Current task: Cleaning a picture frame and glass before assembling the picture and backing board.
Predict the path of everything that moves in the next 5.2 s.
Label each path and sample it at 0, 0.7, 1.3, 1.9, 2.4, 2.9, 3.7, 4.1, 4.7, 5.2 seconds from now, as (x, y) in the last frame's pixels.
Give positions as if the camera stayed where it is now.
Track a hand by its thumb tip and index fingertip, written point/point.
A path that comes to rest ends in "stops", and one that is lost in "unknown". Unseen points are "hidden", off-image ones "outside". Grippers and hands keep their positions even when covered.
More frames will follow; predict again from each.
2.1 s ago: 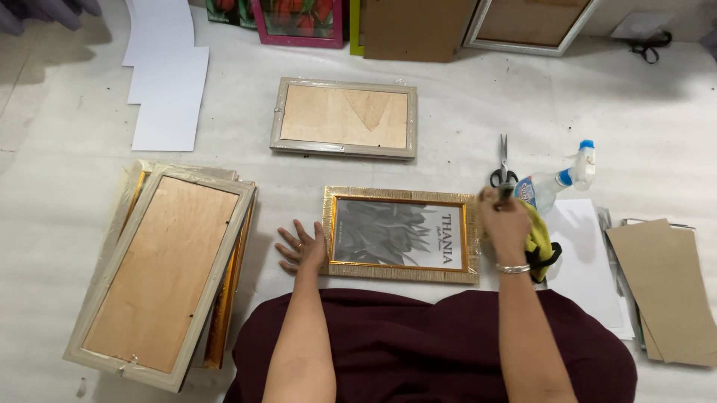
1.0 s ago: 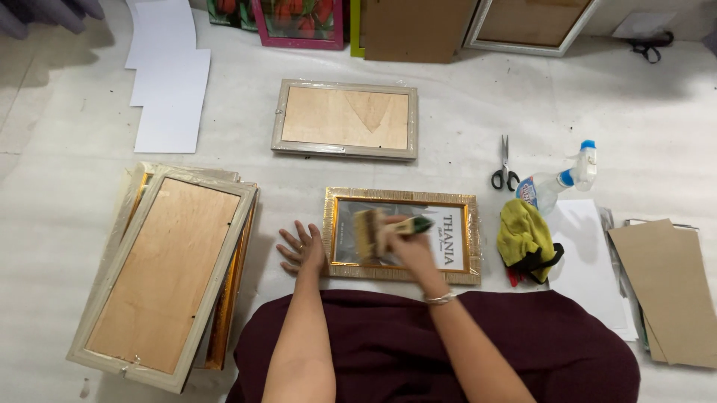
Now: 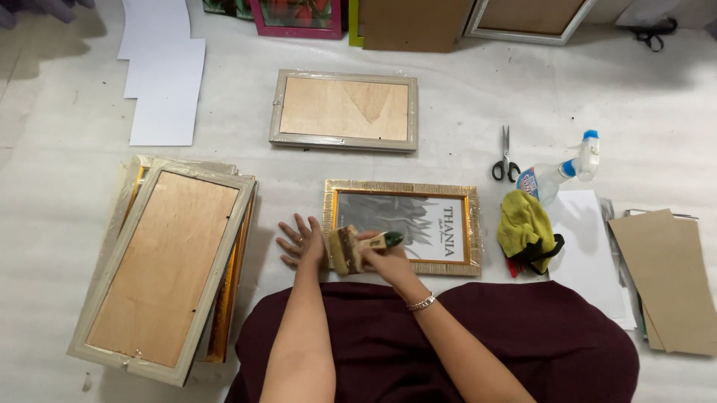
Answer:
wide paintbrush with green-tipped wooden handle: (355, 246) (474, 218) (487, 165) (473, 143) stops
clear spray bottle with blue nozzle: (555, 175) (555, 175) (555, 175) (555, 175) (555, 175) (568, 171) (502, 239) (466, 234) (560, 167) (558, 162)
right hand: (356, 250)/(355, 236) (476, 220)/(476, 205) (485, 176)/(481, 164) (455, 156)/(454, 147) (566, 186)/(597, 181) (560, 162)/(576, 150) (450, 231)/(467, 228) (434, 215)/(440, 208) (552, 150)/(587, 149) (506, 221)/(530, 206)

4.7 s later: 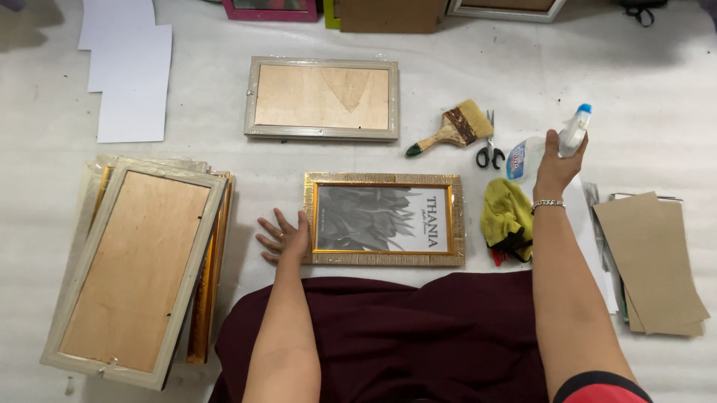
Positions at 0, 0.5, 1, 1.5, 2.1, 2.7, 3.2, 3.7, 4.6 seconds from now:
yellow-green cloth with black trim: (507, 217) (501, 216) (386, 234) (352, 240) (358, 227) (429, 206) (324, 197) (424, 194) (369, 219)
right hand: (534, 133)/(570, 130) (489, 207)/(514, 191) (390, 228)/(385, 202) (356, 243)/(340, 227) (351, 229)/(347, 208) (427, 200)/(425, 181) (320, 204)/(311, 184) (422, 193)/(423, 178) (374, 221)/(364, 202)

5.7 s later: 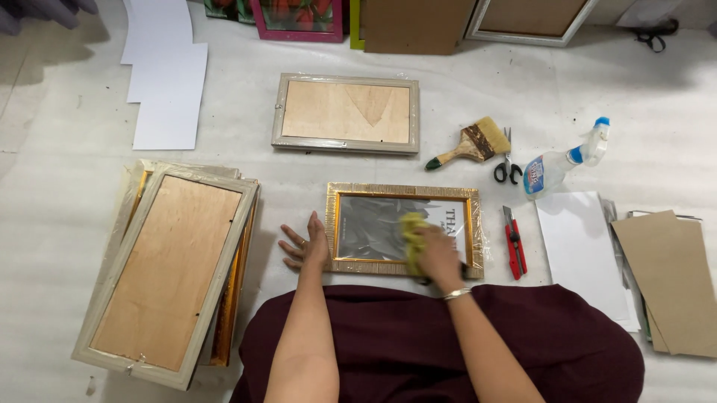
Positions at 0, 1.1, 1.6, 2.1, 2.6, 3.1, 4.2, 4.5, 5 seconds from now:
yellow-green cloth with black trim: (418, 242) (440, 255) (357, 253) (437, 224) (346, 246) (425, 209) (444, 218) (458, 220) (455, 223)
left hand: (318, 219)/(313, 214) (318, 219)/(313, 214) (317, 219)/(312, 215) (317, 218)/(311, 214) (318, 219)/(312, 214) (318, 221)/(313, 216) (316, 220)/(311, 215) (321, 223)/(315, 217) (330, 228)/(317, 225)
right hand: (422, 255)/(419, 231) (448, 260)/(434, 248) (357, 263)/(348, 252) (436, 232)/(432, 213) (344, 256)/(333, 235) (425, 213)/(423, 193) (438, 223)/(439, 205) (453, 232)/(461, 210) (453, 232)/(460, 210)

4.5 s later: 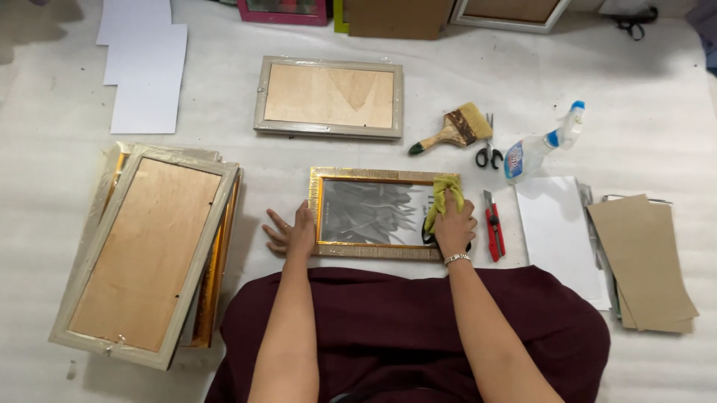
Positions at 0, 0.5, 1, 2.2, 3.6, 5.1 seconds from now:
yellow-green cloth with black trim: (445, 204) (441, 207) (437, 220) (393, 235) (339, 196) (413, 221)
left hand: (308, 206)/(302, 201) (318, 211)/(304, 208) (323, 227)/(303, 222) (304, 211)/(304, 211) (293, 202)/(307, 211) (281, 203)/(310, 212)
right hand: (439, 216)/(448, 194) (440, 216)/(447, 194) (442, 230)/(433, 209) (386, 244)/(383, 230) (335, 204)/(329, 186) (401, 227)/(404, 211)

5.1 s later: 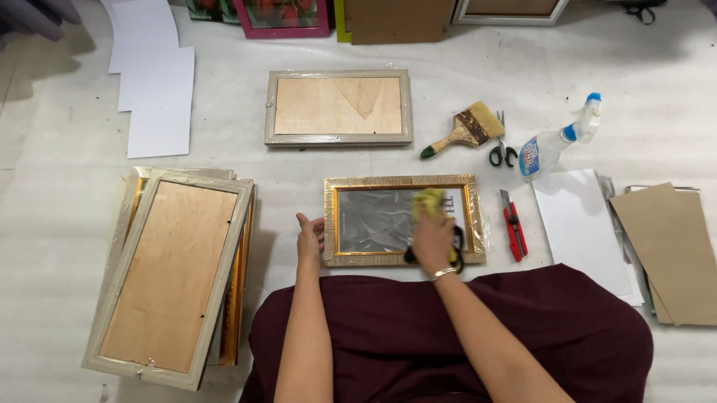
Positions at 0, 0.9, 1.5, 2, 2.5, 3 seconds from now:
yellow-green cloth with black trim: (431, 219) (448, 229) (368, 245) (430, 236) (377, 210) (408, 215)
right hand: (420, 226)/(422, 210) (433, 235)/(435, 217) (371, 260)/(358, 246) (419, 249)/(418, 233) (375, 219)/(369, 202) (400, 222)/(394, 204)

